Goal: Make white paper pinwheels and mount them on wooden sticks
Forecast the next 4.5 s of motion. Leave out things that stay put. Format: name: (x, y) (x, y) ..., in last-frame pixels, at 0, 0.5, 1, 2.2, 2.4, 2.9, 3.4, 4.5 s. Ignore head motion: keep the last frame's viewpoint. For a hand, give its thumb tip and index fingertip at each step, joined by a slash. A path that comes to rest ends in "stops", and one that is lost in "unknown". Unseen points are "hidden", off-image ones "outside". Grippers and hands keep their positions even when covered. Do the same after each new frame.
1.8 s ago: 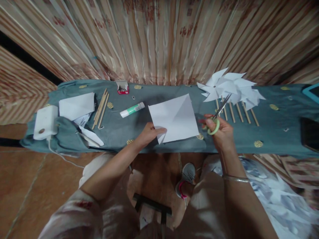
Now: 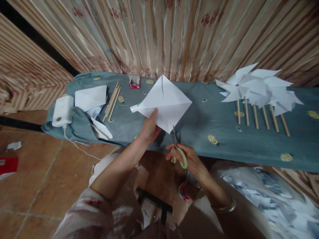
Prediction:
square white paper with diagonal cuts: (164, 106) (166, 104) (167, 104) (170, 106) (170, 107) (172, 109) (172, 109) (175, 111)
green-handled scissors: (177, 149) (174, 145) (175, 143) (177, 143) (176, 142) (177, 142) (177, 140) (179, 140)
left hand: (158, 108)/(161, 107) (159, 108)/(163, 107) (159, 108)/(163, 107) (162, 109)/(166, 109) (163, 111)/(166, 110) (165, 112)/(168, 111) (166, 113)/(169, 112) (167, 115)/(171, 115)
right hand: (169, 149)/(167, 151) (167, 145)/(165, 148) (168, 144)/(166, 146) (168, 145)/(168, 146) (168, 144)/(168, 146) (167, 143)/(168, 145) (168, 142)/(170, 145) (168, 139)/(172, 149)

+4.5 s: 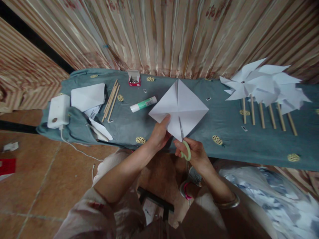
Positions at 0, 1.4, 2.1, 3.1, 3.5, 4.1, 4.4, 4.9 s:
square white paper with diagonal cuts: (178, 111) (169, 105) (189, 130) (170, 104) (163, 100) (168, 102) stops
green-handled scissors: (183, 141) (201, 149) (221, 131) (198, 124) (186, 143) (185, 141) stops
left hand: (170, 115)/(174, 115) (163, 109)/(164, 107) (181, 118)/(183, 123) (174, 115)/(167, 103) (167, 111)/(160, 98) (171, 114)/(164, 99) stops
right hand: (173, 141)/(176, 151) (197, 154)/(192, 154) (205, 136)/(211, 133) (188, 123)/(186, 126) (182, 148)/(177, 148) (178, 146)/(178, 148) (179, 146)/(178, 148) (177, 149)/(178, 148)

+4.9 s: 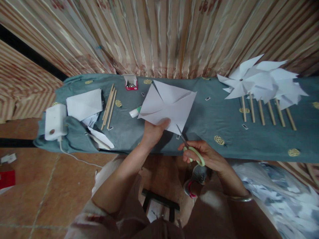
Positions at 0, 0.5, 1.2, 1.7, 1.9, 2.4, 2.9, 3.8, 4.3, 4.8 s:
square white paper with diagonal cuts: (167, 106) (166, 107) (167, 107) (169, 110) (171, 111) (172, 113) (171, 114) (173, 116) (172, 117) (173, 111)
left hand: (171, 119)/(163, 105) (169, 119)/(165, 109) (170, 120)/(166, 110) (172, 122)/(166, 111) (173, 124)/(168, 113) (174, 125)/(171, 115) (175, 126)/(172, 116) (177, 128)/(174, 119) (177, 128)/(173, 120) (176, 123)/(172, 112)

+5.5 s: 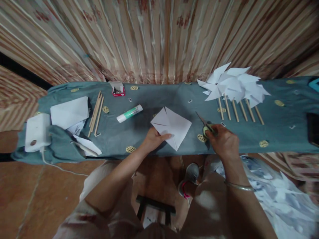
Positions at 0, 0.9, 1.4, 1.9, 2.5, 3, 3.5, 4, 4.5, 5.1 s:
green and white glue stick: (130, 113) (130, 113) (130, 113) (131, 113) (154, 117) (182, 119) (181, 121) (186, 119) (180, 119) (178, 117)
white glue stick cap: (120, 119) (120, 119) (120, 119) (130, 121) (142, 123) (152, 130) (139, 121) stops
left hand: (172, 135)/(170, 130) (172, 145)/(173, 132) (161, 146)/(162, 132) (132, 124)/(132, 114) (148, 124)/(149, 121) (158, 131)/(158, 127) (138, 126)/(142, 114) (168, 141)/(171, 130) (173, 148)/(173, 133) (173, 148)/(172, 133)
right hand: (208, 131)/(211, 128) (187, 124)/(185, 117) (191, 123)/(187, 117) (186, 120)/(185, 114) (170, 122)/(169, 120) (180, 116)/(179, 121) (182, 118)/(179, 120) (176, 121)/(179, 122) (169, 123)/(175, 121) (167, 122)/(173, 121)

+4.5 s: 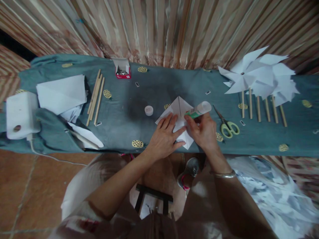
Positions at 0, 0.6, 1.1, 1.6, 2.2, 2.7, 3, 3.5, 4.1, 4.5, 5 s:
green and white glue stick: (197, 112) (194, 110) (192, 113) (193, 115) (196, 116) (197, 114) (197, 113) (195, 112) (192, 114) (197, 114) (212, 109)
right hand: (186, 116)/(191, 115) (183, 116)/(188, 114) (180, 119)/(185, 117) (181, 122)/(186, 120) (184, 123)/(189, 120) (186, 120)/(190, 117) (185, 119)/(191, 116) (183, 117)/(189, 115) (181, 121)/(186, 119) (185, 121)/(190, 119) (199, 110)/(200, 109)

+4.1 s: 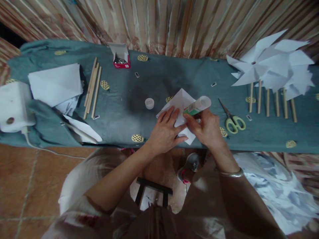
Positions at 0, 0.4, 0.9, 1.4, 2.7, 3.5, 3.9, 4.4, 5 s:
green and white glue stick: (196, 107) (201, 107) (219, 101) (209, 105) (187, 111) (143, 99) stops
white glue stick cap: (150, 104) (150, 104) (150, 104) (151, 103) (172, 113) (142, 109) (130, 107) stops
left hand: (189, 140)/(188, 125) (189, 141)/(189, 124) (189, 140)/(189, 125) (155, 107)/(155, 96) (175, 119)/(173, 108) (147, 111)/(141, 95) (180, 137)/(186, 130) (182, 133)/(184, 133) (181, 134)/(186, 130)
right hand: (184, 115)/(189, 113) (189, 115)/(194, 113) (204, 103)/(205, 101) (219, 97)/(206, 104) (195, 105)/(190, 109) (200, 123)/(193, 118) (202, 130)/(193, 122) (197, 136)/(192, 128) (189, 127)/(187, 128)

